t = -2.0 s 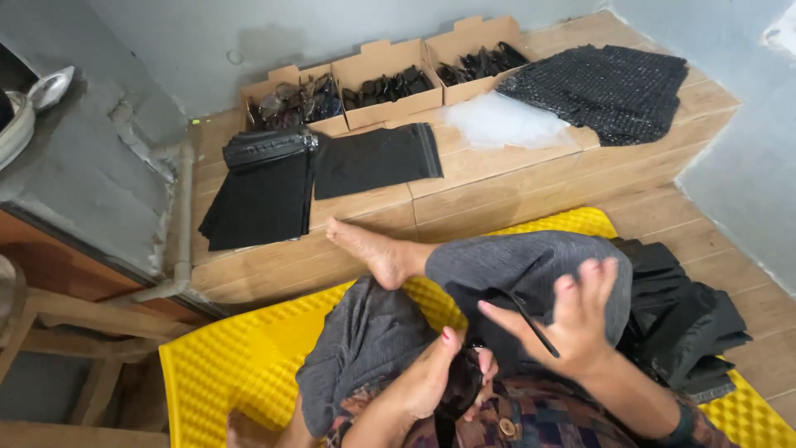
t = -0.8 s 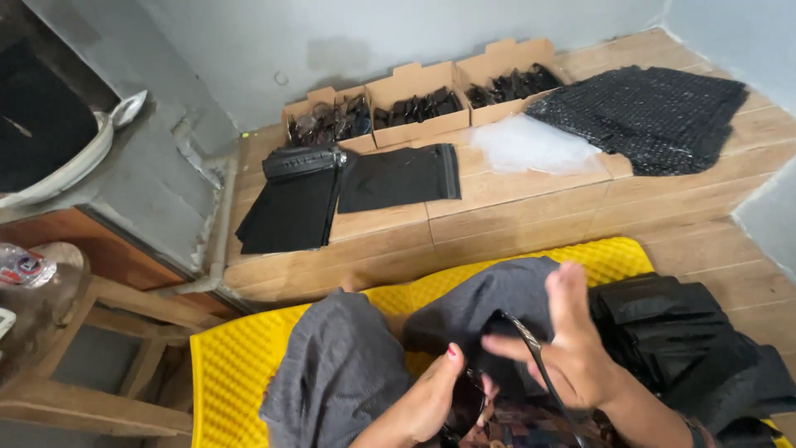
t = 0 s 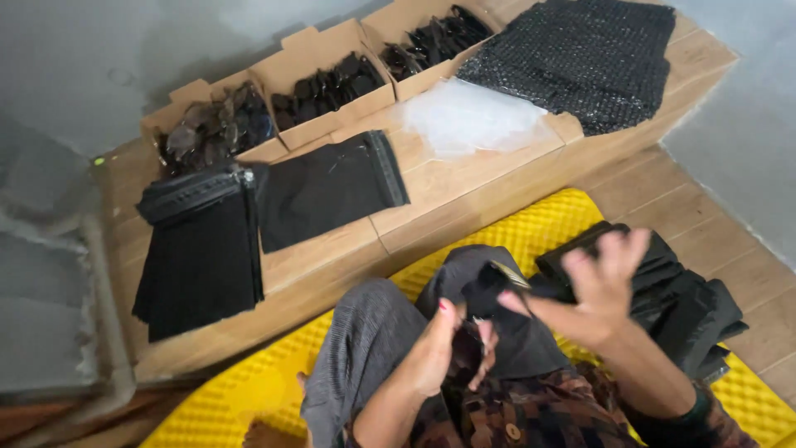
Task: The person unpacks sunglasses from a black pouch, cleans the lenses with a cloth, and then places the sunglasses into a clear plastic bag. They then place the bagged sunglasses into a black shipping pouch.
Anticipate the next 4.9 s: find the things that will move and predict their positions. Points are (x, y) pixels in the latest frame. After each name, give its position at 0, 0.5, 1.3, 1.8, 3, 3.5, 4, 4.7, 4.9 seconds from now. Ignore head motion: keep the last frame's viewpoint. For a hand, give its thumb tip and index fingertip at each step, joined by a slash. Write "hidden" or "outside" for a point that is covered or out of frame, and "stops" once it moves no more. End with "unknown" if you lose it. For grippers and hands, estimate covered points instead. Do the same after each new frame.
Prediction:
black sunglasses: (475, 324) (425, 273) (399, 272) (437, 292) (442, 297) (450, 304) (445, 302) (450, 305) (438, 297)
black cleaning cloth: (488, 299) (427, 313) (410, 310) (420, 286) (445, 279) (454, 286) (460, 291) (457, 294) (447, 302)
left hand: (440, 301)/(484, 345) (405, 263)/(436, 280) (383, 260)/(414, 277) (411, 277)/(448, 276) (415, 277)/(457, 321) (429, 282)/(462, 327) (423, 282)/(457, 332) (430, 285)/(451, 346) (415, 280)/(453, 327)
right hand: (503, 296)/(571, 255) (447, 326)/(417, 305) (433, 300)/(416, 308) (449, 289)/(432, 286) (453, 303)/(439, 274) (466, 317)/(444, 279) (478, 317)/(458, 285) (452, 322)/(442, 300) (462, 317)/(453, 295)

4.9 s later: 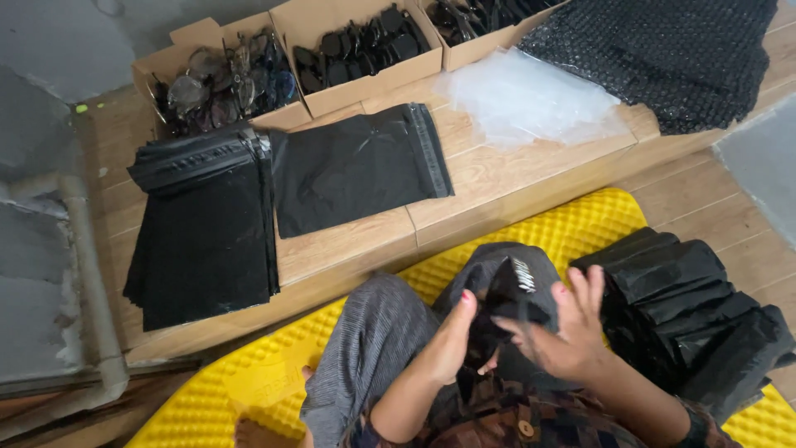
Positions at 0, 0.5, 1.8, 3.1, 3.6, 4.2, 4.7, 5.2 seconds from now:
black sunglasses: (494, 314) (496, 318) (502, 325) (474, 301) (455, 287) (511, 311) (501, 272) (511, 244)
black cleaning cloth: (500, 317) (503, 313) (519, 314) (479, 346) (475, 327) (572, 298) (573, 254) (484, 287)
left hand: (468, 291)/(509, 350) (469, 290)/(508, 307) (496, 302)/(500, 363) (451, 285)/(485, 276) (428, 274)/(478, 277) (427, 268)/(457, 242) (447, 271)/(453, 281) (456, 280)/(458, 285)
right hand: (515, 335)/(509, 311) (530, 308)/(514, 294) (525, 345)/(511, 293) (498, 361)/(473, 344) (488, 356)/(478, 341) (568, 292)/(559, 224) (601, 243)/(595, 216) (488, 373)/(475, 305)

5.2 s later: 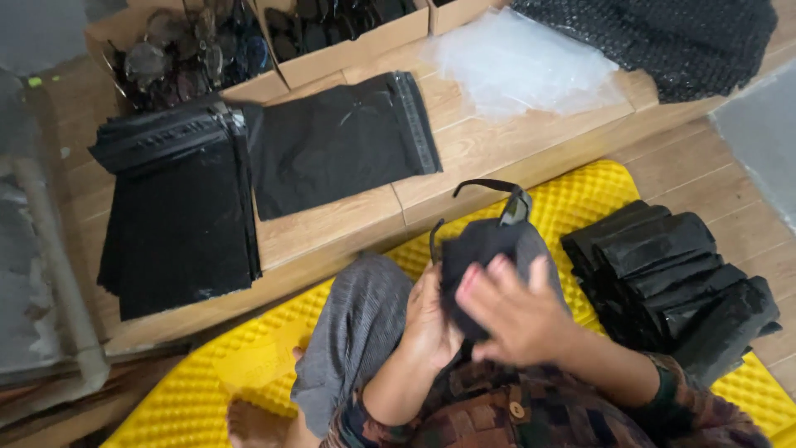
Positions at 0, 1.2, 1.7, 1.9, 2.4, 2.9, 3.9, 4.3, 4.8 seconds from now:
black sunglasses: (504, 221) (542, 267) (540, 238) (518, 287) (504, 231) (513, 253) (499, 246) (511, 255) (537, 275)
black cleaning cloth: (475, 268) (488, 309) (507, 265) (536, 274) (538, 215) (534, 233) (534, 244) (551, 224) (577, 199)
left hand: (446, 260)/(449, 265) (465, 268)/(459, 274) (453, 259)/(432, 232) (488, 292)/(483, 255) (486, 232)/(487, 267) (493, 249)/(497, 286) (447, 257)/(461, 249) (466, 276)/(467, 298) (486, 296)/(487, 320)
right hand: (479, 355)/(466, 286) (488, 307)/(482, 298) (514, 282)/(507, 274) (534, 313)/(547, 307) (551, 241)/(555, 248) (564, 232)/(529, 215) (560, 226)/(531, 211) (565, 238)/(552, 202) (596, 203)/(573, 212)

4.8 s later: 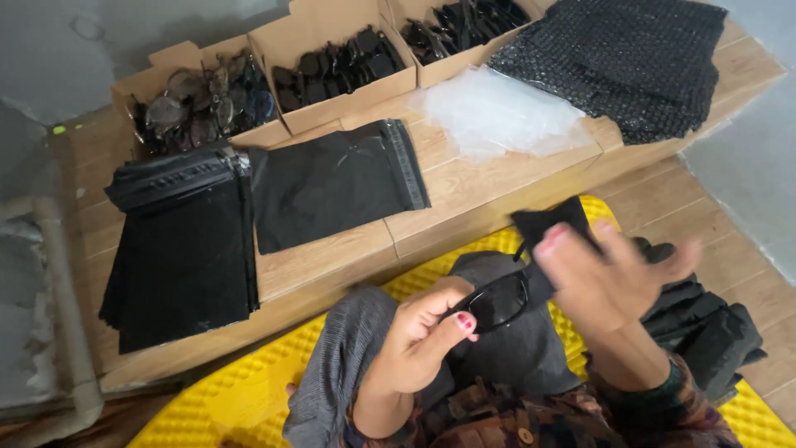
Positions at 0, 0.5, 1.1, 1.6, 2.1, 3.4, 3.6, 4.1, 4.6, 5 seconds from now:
black sunglasses: (512, 294) (518, 259) (528, 268) (524, 289) (553, 241) (522, 268) (513, 277) (498, 268) (495, 325) (500, 315)
black cleaning cloth: (551, 229) (495, 271) (508, 286) (556, 243) (517, 261) (571, 228) (537, 255) (547, 243) (517, 320) (550, 312)
left hand: (467, 313)/(471, 337) (467, 309)/(473, 307) (471, 327)/(464, 331) (487, 332)/(478, 332) (503, 307)/(502, 309) (463, 293)/(463, 309) (468, 292)/(466, 311) (449, 297)/(446, 312) (467, 335)/(458, 338) (430, 303)/(431, 285)
right hand: (568, 232)/(548, 240) (511, 351)/(489, 277) (516, 312)/(510, 255) (554, 289)/(559, 227) (545, 275)/(536, 296) (546, 263)/(546, 245) (538, 281)/(525, 286) (545, 266)/(549, 251) (517, 325)/(513, 317) (553, 326)/(551, 318)

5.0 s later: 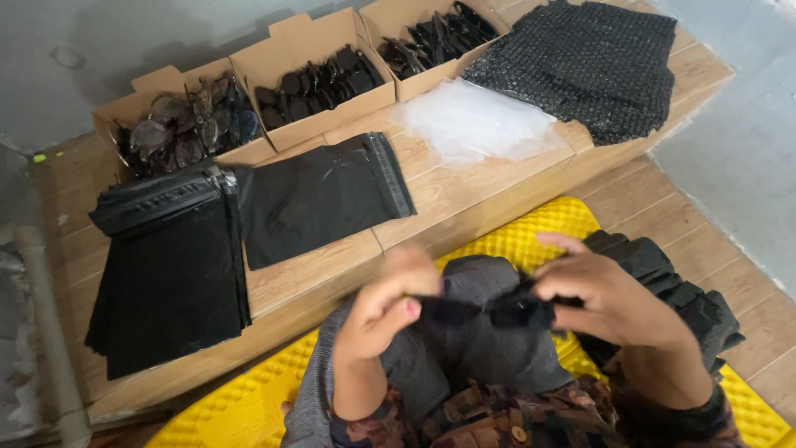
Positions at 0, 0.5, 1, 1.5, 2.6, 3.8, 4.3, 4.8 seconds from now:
black sunglasses: (485, 311) (444, 253) (408, 255) (412, 255) (475, 277) (411, 279) (355, 259) (376, 247)
black cleaning cloth: (532, 305) (494, 272) (543, 262) (500, 270) (514, 250) (517, 237) (433, 183) (433, 183)
left hand: (416, 303)/(417, 287) (453, 253)/(474, 246) (398, 244)/(427, 247) (407, 245)/(426, 270) (476, 291)/(488, 320) (394, 292)/(411, 315) (335, 247)/(355, 273) (358, 244)/(389, 252)
right hand: (536, 318)/(534, 312) (492, 290)/(498, 275) (544, 284)/(542, 267) (498, 282)/(494, 287) (535, 239)/(524, 229) (532, 217)/(528, 213) (467, 158)/(473, 113) (470, 259)/(453, 220)

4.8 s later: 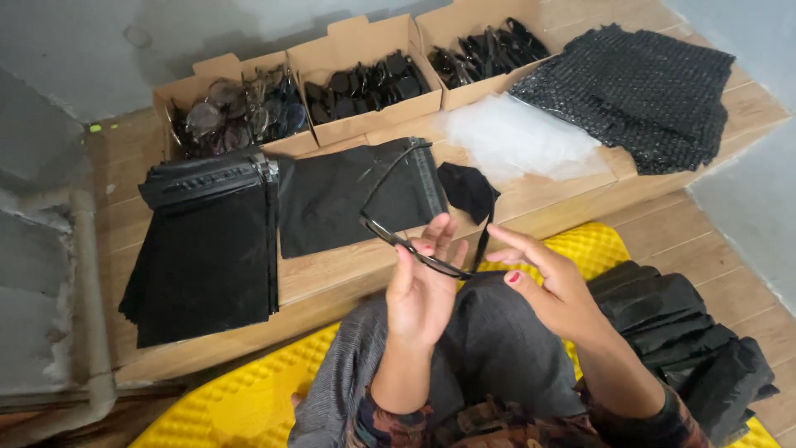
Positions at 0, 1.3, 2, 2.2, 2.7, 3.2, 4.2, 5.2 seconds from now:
black sunglasses: (414, 249) (622, 378) outside outside outside outside (438, 222) (467, 245)
left hand: (397, 243)/(427, 255) outside/(574, 442) outside outside unknown
right hand: (507, 271)/(493, 230) (715, 386)/(707, 373) outside outside outside outside (520, 192)/(552, 161) (513, 206)/(529, 188)

